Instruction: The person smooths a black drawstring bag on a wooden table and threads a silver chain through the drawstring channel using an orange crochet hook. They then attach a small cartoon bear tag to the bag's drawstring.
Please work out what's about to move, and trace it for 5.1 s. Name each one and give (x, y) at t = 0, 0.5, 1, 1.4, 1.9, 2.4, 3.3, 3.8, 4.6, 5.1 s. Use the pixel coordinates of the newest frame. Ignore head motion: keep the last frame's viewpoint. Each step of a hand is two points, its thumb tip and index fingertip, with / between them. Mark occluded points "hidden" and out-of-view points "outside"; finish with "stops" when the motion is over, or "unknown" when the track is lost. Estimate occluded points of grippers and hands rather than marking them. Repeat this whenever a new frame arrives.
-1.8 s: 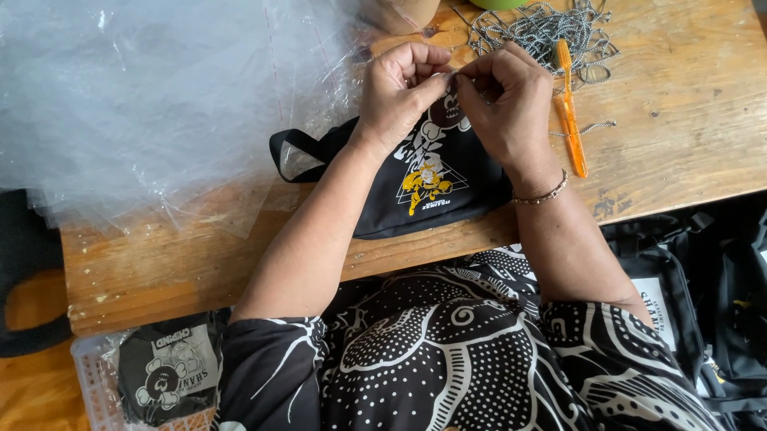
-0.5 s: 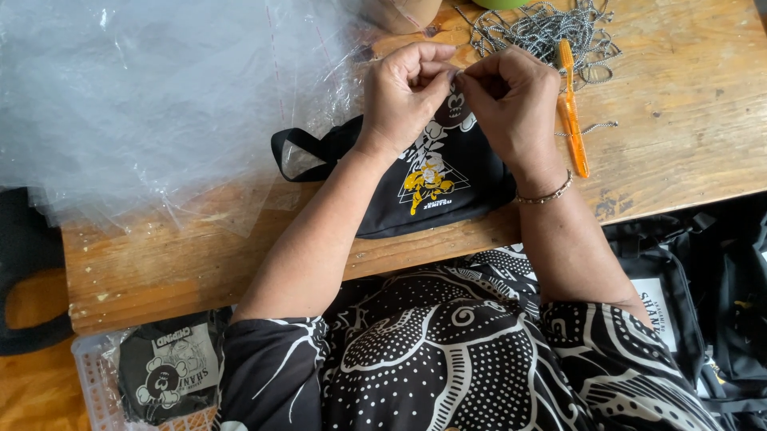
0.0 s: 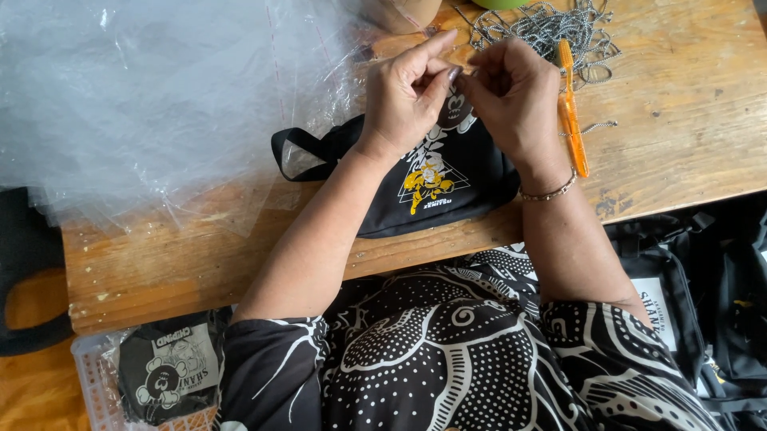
brown and white cartoon tag: (454, 105) (451, 113) (456, 115) (457, 111) (458, 110) (457, 119) (432, 144) (432, 147) (460, 152) (472, 151)
short silver ball chain: (463, 71) (456, 77) (464, 75) (467, 71) (469, 70) (460, 77) (446, 96) (462, 163) (453, 78) (450, 81)
left hand: (453, 68)/(455, 32) (455, 66)/(454, 45) (459, 84)/(467, 87) (462, 79)/(467, 86) (464, 79)/(469, 85) (453, 71)/(451, 86) (430, 68)/(422, 68) (428, 73)/(421, 72) (446, 72)/(442, 74) (445, 70)/(440, 78)
right hand: (456, 77)/(473, 68) (455, 84)/(467, 84) (461, 82)/(471, 82) (464, 78)/(474, 78) (466, 77)/(474, 78) (457, 84)/(464, 84) (452, 100)/(450, 98) (495, 103)/(487, 87) (451, 80)/(447, 79) (447, 89)/(455, 91)

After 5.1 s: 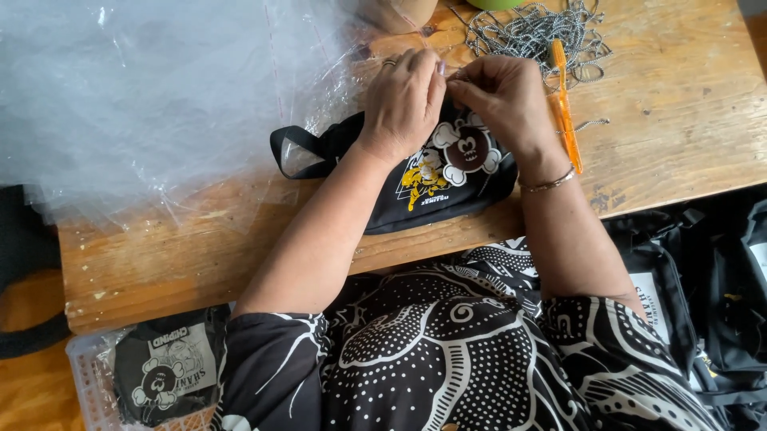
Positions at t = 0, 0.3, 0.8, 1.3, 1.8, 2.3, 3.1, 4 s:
brown and white cartoon tag: (467, 148) (493, 162) (491, 158) (568, 176) (492, 146) (533, 140) (527, 148) (527, 148)
short silver ball chain: (446, 79) (492, 114) (495, 107) (600, 89) hidden hidden hidden hidden
left hand: (441, 68)/(436, 76) (455, 101)/(439, 97) (444, 98)/(431, 91) (449, 102)/(442, 89) (451, 73)/(458, 78) (442, 83)/(444, 84) (434, 85)/(438, 92) (446, 83)/(448, 86)
right hand: (443, 87)/(450, 89) (481, 89)/(494, 108) (487, 81)/(496, 93) (574, 90)/(582, 103) (459, 76)/(469, 88) (448, 84)/(453, 91) (451, 92)/(448, 97) (457, 88)/(455, 83)

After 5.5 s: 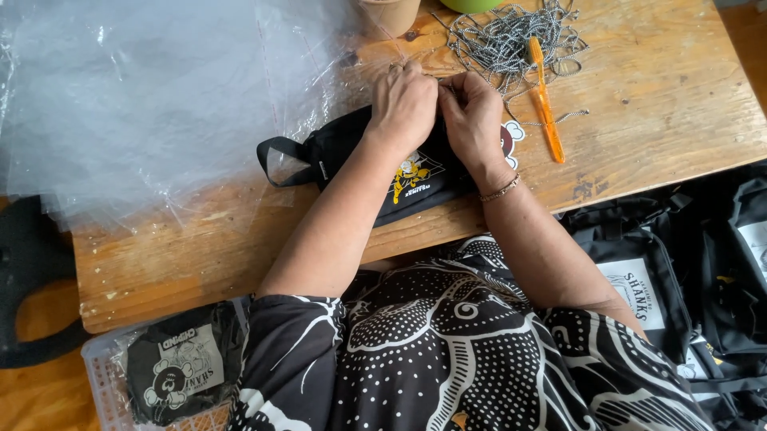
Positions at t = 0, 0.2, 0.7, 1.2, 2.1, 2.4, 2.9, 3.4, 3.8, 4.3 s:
short silver ball chain: hidden hidden hidden hidden hidden hidden (448, 92) (425, 84) (422, 84) (417, 82)
left hand: (427, 88)/(424, 102) (430, 91)/(425, 101) (424, 95)/(426, 100) (431, 91)/(435, 90) (436, 86)/(433, 89) (433, 85)/(433, 90) (411, 91)/(397, 101) (417, 90)/(416, 90) stops
right hand: (439, 89)/(440, 88) (439, 90)/(440, 90) (438, 90)/(439, 89) (438, 91)/(438, 88) (435, 84)/(437, 87) (437, 87)/(434, 85) (434, 92)/(445, 89) (427, 100)/(427, 92) (433, 89)/(427, 85) (434, 91)/(425, 87)

